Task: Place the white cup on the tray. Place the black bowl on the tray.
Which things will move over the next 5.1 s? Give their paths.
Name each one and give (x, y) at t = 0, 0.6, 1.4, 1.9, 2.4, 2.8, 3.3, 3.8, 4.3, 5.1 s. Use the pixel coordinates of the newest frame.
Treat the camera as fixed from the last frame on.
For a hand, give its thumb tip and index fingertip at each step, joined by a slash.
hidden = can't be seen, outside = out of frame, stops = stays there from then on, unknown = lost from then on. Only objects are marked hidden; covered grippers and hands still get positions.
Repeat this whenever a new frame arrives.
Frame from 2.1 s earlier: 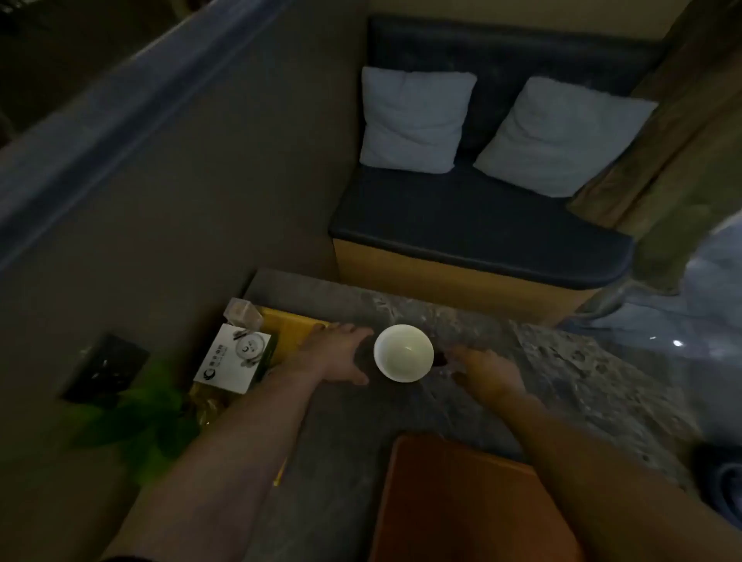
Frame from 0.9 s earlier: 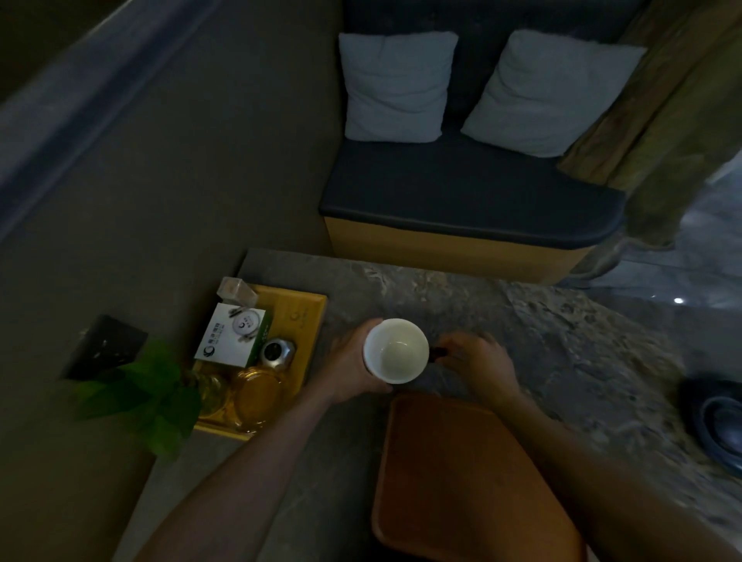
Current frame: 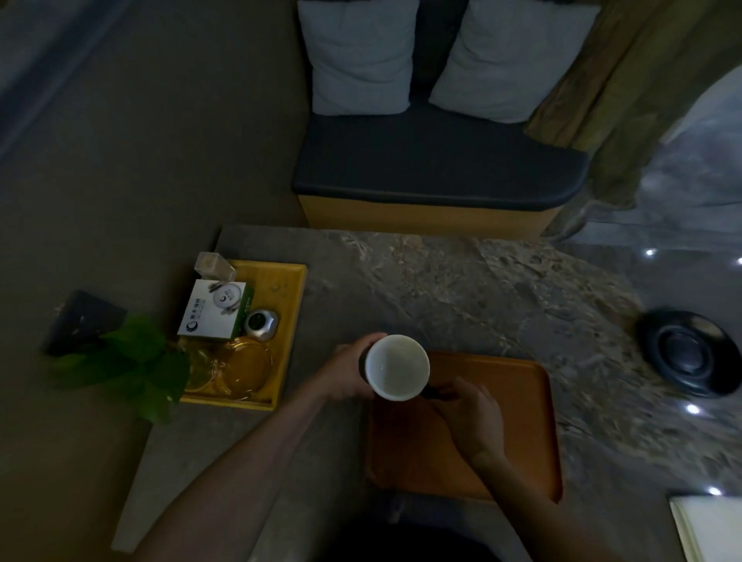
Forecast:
shallow black bowl: (689, 352) (689, 352) (689, 352) (689, 352) (689, 352) (689, 352) (689, 352) (681, 352) (683, 353) (658, 374)
left hand: (381, 395)/(381, 335) (382, 390)/(375, 338) (472, 490)/(460, 461) (595, 508)/(581, 468) (595, 427)/(586, 402) (602, 388)/(598, 366) (637, 370)/(628, 324) (676, 385)/(637, 313) (678, 389)/(642, 312) (663, 426)/(605, 332)
right hand: (429, 403)/(429, 391) (427, 404)/(430, 393) (620, 511)/(613, 499) outside outside outside outside (722, 396)/outside (716, 400)/outside (695, 432)/(718, 349)

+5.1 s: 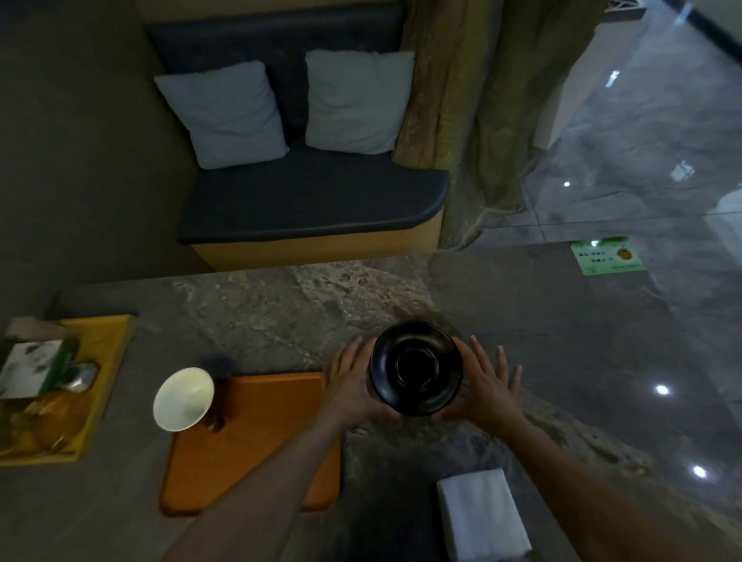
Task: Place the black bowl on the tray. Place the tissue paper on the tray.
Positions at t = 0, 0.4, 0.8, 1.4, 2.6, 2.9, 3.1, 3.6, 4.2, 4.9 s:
shallow black bowl: (415, 367) (349, 398) (308, 421) (298, 429) (295, 420) stops
left hand: (401, 414)/(369, 336) (332, 449)/(304, 367) (295, 474)/(264, 393) (288, 480)/(253, 405) (284, 467)/(248, 412) (281, 466)/(247, 410) (279, 463)/(247, 409) (279, 472)/(248, 430) (358, 541)/(350, 511) (450, 523)/(429, 487)
right hand: (429, 415)/(456, 336) (360, 447)/(388, 362) (318, 471)/(348, 380) (312, 474)/(334, 388) (304, 461)/(339, 399) (302, 463)/(341, 400) (301, 461)/(339, 399) (313, 475)/(343, 418) (462, 503)/(456, 476) (517, 524)/(502, 462)

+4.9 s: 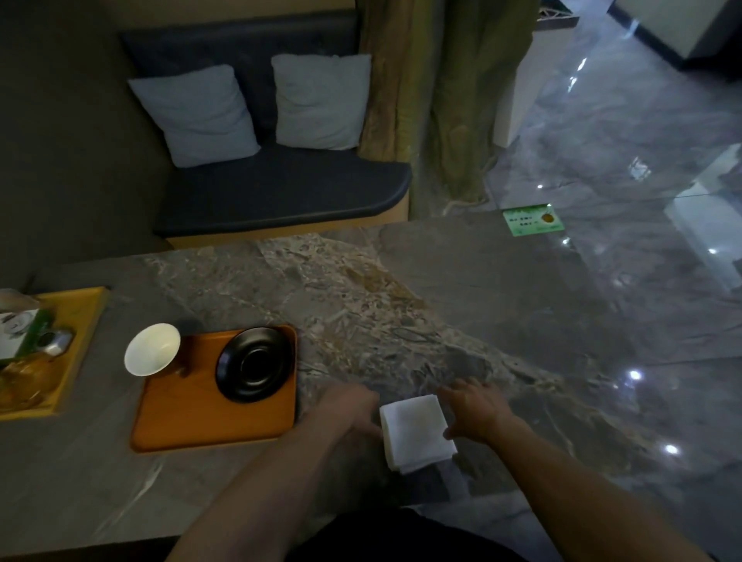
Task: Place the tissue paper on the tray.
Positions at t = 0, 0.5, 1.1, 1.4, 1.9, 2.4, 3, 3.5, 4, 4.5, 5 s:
folded white tissue paper: (416, 433) (418, 433) (414, 425) (400, 429) (354, 436) (264, 446) (163, 444) (155, 431) (172, 413) stops
left hand: (386, 435)/(372, 412) (392, 427)/(385, 394) (388, 433)/(383, 413) (371, 424)/(366, 410) (321, 425)/(315, 409) (224, 438)/(223, 420) (130, 441)/(123, 413) (129, 441)/(126, 403) (155, 420)/(148, 386) (161, 429)/(150, 392) (146, 447)/(160, 403)
right hand: (445, 434)/(435, 388) (442, 436)/(427, 390) (437, 433)/(438, 411) (421, 425)/(422, 399) (377, 423)/(383, 396) (288, 432)/(297, 400) (189, 434)/(197, 406) (177, 434)/(188, 399) (187, 420)/(202, 382) (181, 425)/(200, 383) (169, 444)/(187, 392)

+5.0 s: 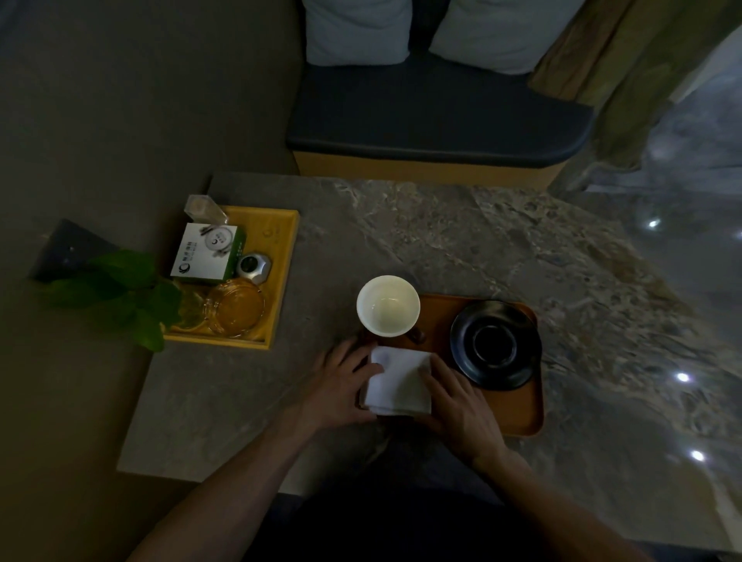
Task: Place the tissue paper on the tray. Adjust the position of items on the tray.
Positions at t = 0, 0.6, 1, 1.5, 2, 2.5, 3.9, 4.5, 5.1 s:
white cup with dark handle: (388, 306) (388, 306) (388, 306) (387, 306) (391, 308) (400, 311) stops
left hand: (380, 412)/(381, 364) (375, 411)/(379, 364) (373, 410)/(376, 360) (368, 332)/(377, 269) (382, 339)/(381, 273) (393, 350)/(382, 281) (396, 340)/(386, 281) (393, 342)/(384, 282) (387, 368)/(364, 326)
right hand: (413, 418)/(423, 363) (413, 416)/(416, 360) (413, 409)/(419, 360) (394, 345)/(412, 290) (392, 338)/(411, 287) (409, 336)/(418, 290) (449, 324)/(441, 313) (448, 323)/(443, 314) (463, 371)/(477, 338)

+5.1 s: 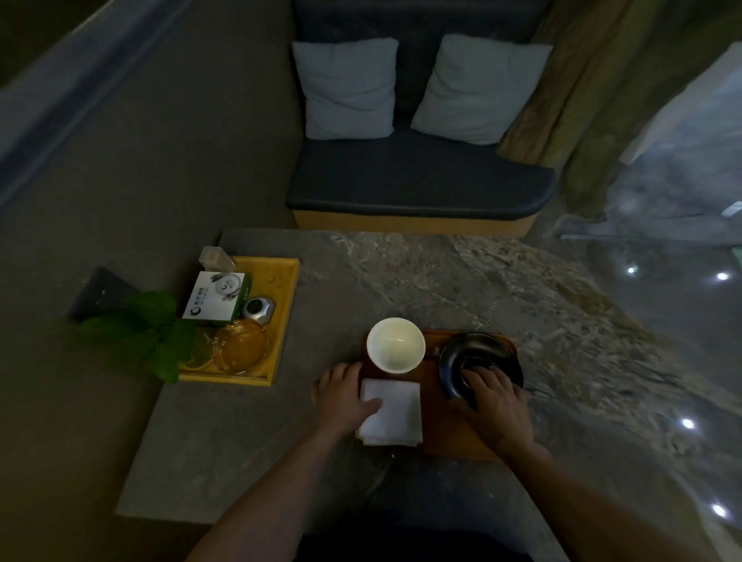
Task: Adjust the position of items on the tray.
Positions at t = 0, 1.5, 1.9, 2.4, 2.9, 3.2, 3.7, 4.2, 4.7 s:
shallow black bowl: (480, 365) (495, 370) (491, 381) (488, 388) (483, 389) (482, 390) (482, 392) (479, 393) (473, 391)
left hand: (381, 397)/(359, 360) (474, 412)/(435, 358) (467, 423)/(432, 363) (466, 431)/(436, 369) (457, 429)/(438, 370) (454, 429)/(439, 370) (454, 431)/(439, 369) (451, 431)/(440, 370) (396, 438)/(391, 403)
right hand: (452, 399)/(463, 367) (503, 408)/(513, 346) (500, 424)/(516, 362) (497, 427)/(512, 364) (494, 433)/(504, 376) (490, 437)/(501, 381) (490, 438)/(503, 382) (489, 439)/(502, 382) (455, 451)/(462, 406)

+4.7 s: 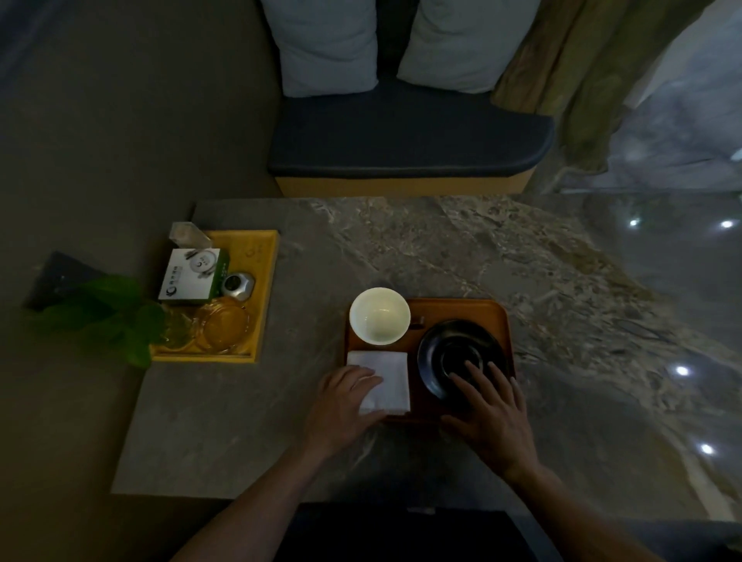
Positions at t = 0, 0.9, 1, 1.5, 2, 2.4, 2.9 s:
left hand: (385, 409)/(379, 374) (358, 410)/(362, 369) (357, 409)/(361, 369) (356, 406)/(361, 365) stops
right hand: (444, 419)/(451, 374) (398, 413)/(396, 361) (397, 412)/(396, 360) (399, 407)/(395, 357) (397, 404)/(394, 352) (394, 404)/(392, 350) (398, 406)/(393, 358)

